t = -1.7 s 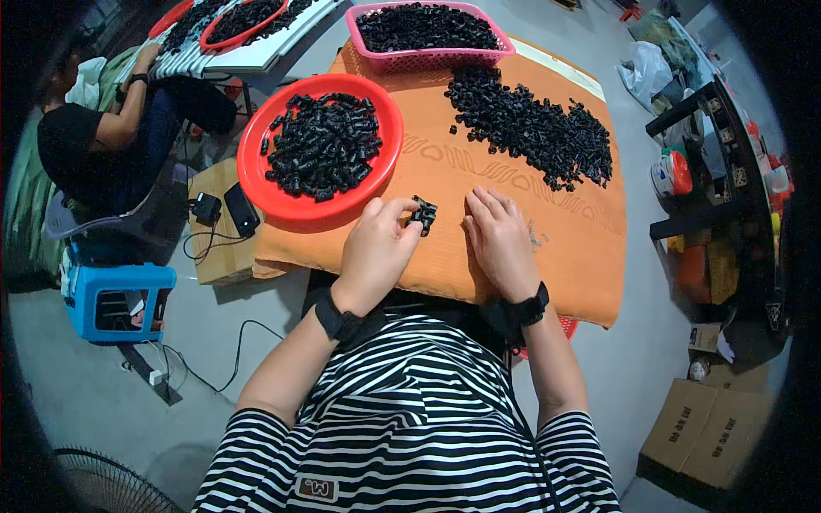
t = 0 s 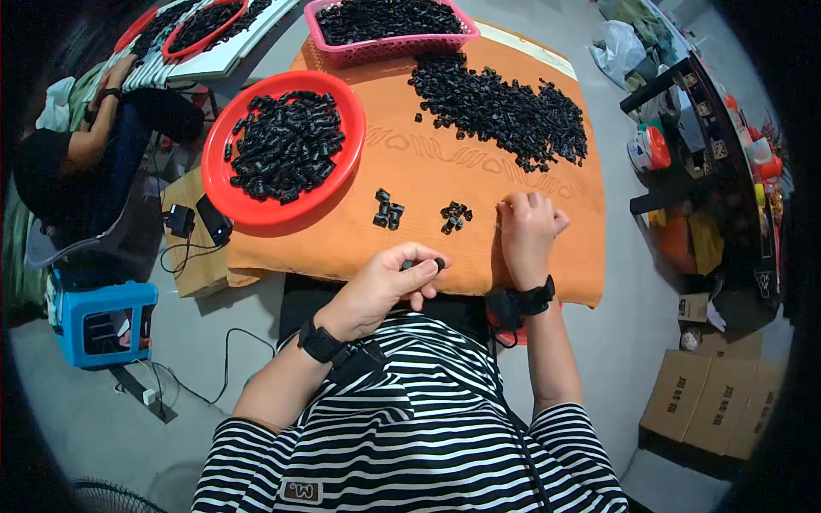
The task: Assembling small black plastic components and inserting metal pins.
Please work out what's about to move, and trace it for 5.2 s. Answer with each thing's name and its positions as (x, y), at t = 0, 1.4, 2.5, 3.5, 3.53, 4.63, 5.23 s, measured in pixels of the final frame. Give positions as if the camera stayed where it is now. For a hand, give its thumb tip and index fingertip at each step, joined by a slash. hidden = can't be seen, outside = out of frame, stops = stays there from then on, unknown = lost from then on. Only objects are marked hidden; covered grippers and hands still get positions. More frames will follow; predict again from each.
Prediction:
black plastic housing: (435, 264) (433, 262) (441, 270) (439, 269) (439, 268) (437, 275) (413, 257)
small black plastic insert: hidden hidden (465, 209) (445, 266) (445, 265) (440, 274) (415, 251)
left hand: (435, 264)/(445, 264) (428, 262)/(441, 255) (439, 276)/(445, 266) (439, 276)/(446, 269) (438, 275)/(445, 269) (434, 269)/(435, 293) (404, 244)/(424, 240)
right hand: (504, 202)/(510, 206) (455, 266)/(457, 256) (477, 216)/(474, 204) (453, 270)/(455, 259) (453, 273)/(454, 259) (437, 292)/(446, 271) (473, 253)/(478, 230)

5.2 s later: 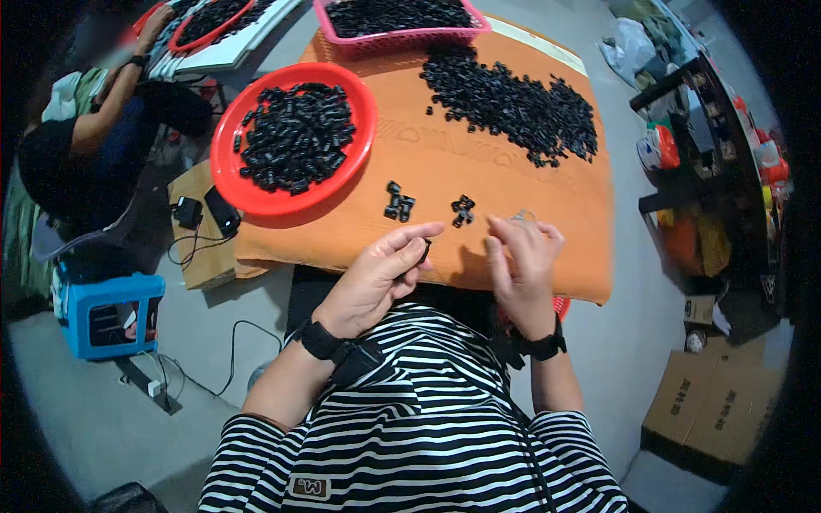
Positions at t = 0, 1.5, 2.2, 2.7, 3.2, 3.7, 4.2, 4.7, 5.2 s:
left hand: (416, 236)/(436, 232) (418, 160)/(411, 140) (436, 99)/(417, 87) (425, 89)/(425, 78) (442, 103)/(434, 92) (465, 117)/(465, 115) (451, 108)/(464, 112) (450, 117)/(460, 123) (434, 108)/(459, 113)
right hand: (485, 246)/(491, 223) (476, 238)/(472, 233) (501, 99)/(505, 76) (455, 76)/(456, 68) (461, 81)/(463, 76) (470, 82)/(470, 81) (478, 74)/(472, 67) (462, 87)/(460, 80) (461, 97)/(452, 92)

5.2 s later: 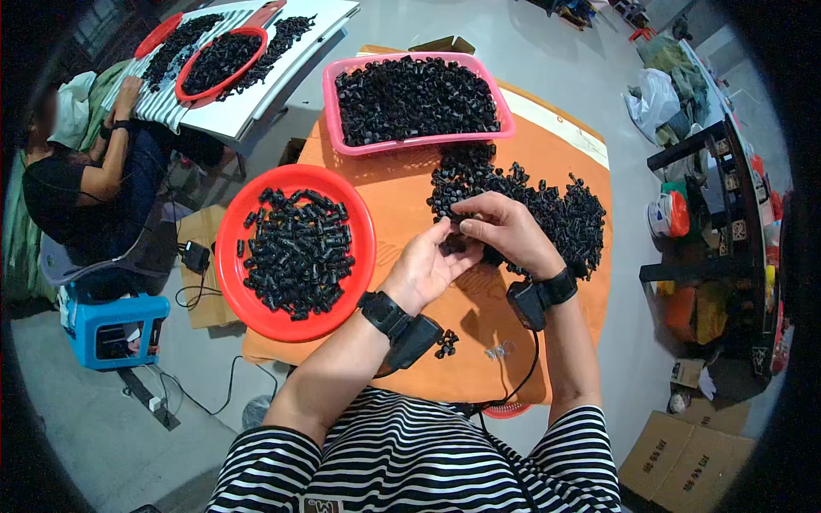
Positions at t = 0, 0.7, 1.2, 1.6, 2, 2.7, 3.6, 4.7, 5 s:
handful of black plastic parts: (453, 242) (448, 257) (450, 267) (452, 266) (452, 263) (444, 258) (426, 285) (425, 304) (432, 313)
left hand: (441, 218)/(466, 223) (451, 227)/(462, 246) (459, 246)/(470, 251) (459, 244)/(472, 247) (458, 242)/(473, 246) (444, 226)/(463, 239) (441, 255)/(446, 271) (438, 275)/(447, 286) (446, 284)/(456, 295)
right hand: (468, 220)/(461, 210) (503, 202)/(504, 189) (480, 212)/(483, 204) (488, 207)/(489, 202) (501, 202)/(499, 199) (481, 197)/(481, 186) (435, 225)/(431, 214) (517, 204)/(514, 189) (486, 226)/(474, 210)

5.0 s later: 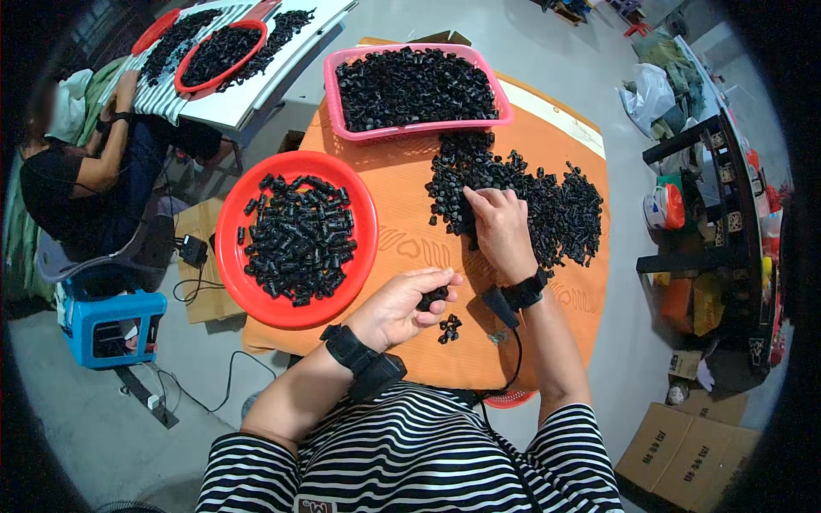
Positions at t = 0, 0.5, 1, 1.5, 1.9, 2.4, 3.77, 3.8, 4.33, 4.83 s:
handful of black plastic parts: (432, 298) (432, 301) (427, 290) (429, 280) (427, 276) (433, 263) (429, 276) stops
left hand: (445, 268)/(455, 279) (446, 271)/(454, 289) (437, 259)/(444, 272) (443, 251)/(450, 261) (437, 247)/(447, 253) (429, 231)/(450, 233) (434, 250)/(446, 256) (434, 250)/(447, 256) (431, 246)/(446, 255) (436, 243)/(450, 254)
right hand: (483, 212)/(471, 196) (489, 205)/(475, 185) (463, 169)/(455, 161) (463, 168)/(454, 160) (465, 164)/(461, 159) (452, 250)/(450, 237) (455, 162)/(456, 158) (456, 162)/(456, 159) (468, 165)/(464, 159) (475, 158)/(470, 151)

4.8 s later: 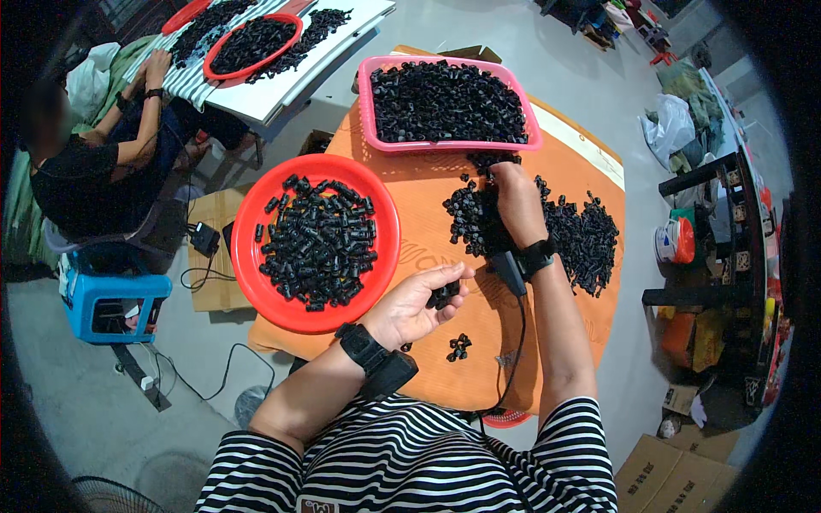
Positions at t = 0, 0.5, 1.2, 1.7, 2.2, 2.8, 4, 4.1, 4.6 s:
handful of black plastic parts: (444, 294) (449, 296) (447, 293) (401, 302) hidden hidden (410, 324) stops
left hand: (454, 261)/(467, 272) (460, 267)/(472, 273) (452, 262)/(468, 268) (417, 265)/(424, 285) (440, 316)/(426, 314) (433, 320)/(432, 310) (386, 331)/(392, 308) (384, 331)/(391, 309) (396, 338)/(394, 309)
right hand: (499, 178)/(495, 171) (494, 189)/(482, 179) (492, 225)/(487, 214) (534, 282)/(531, 268) (537, 353)/(537, 341) (535, 362)/(535, 350) (433, 234)/(428, 216) (432, 235)/(428, 221) (426, 328)/(409, 307)

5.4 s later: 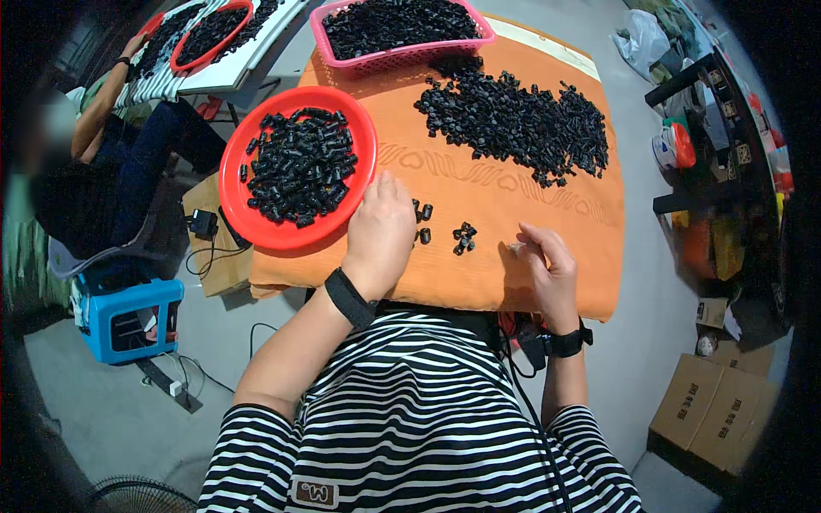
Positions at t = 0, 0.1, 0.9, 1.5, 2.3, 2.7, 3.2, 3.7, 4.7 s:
handful of black plastic parts: (421, 222) (420, 225) (417, 228) (405, 230) stops
left hand: (395, 205)/(396, 186) (394, 218)/(397, 210) (394, 225)/(403, 212) (452, 273)/(458, 268) (451, 275)/(457, 271) (450, 276)/(456, 272) (463, 279)/(464, 273) (456, 276)/(459, 270) (445, 263)/(456, 260)
right hand: (528, 250)/(521, 228) (538, 255)/(533, 233) (514, 254)/(518, 245) (517, 247)/(520, 243) (552, 250)/(553, 244) (550, 229)/(546, 217) (517, 258)/(515, 241) (484, 240)/(481, 231) (473, 269)/(473, 260)

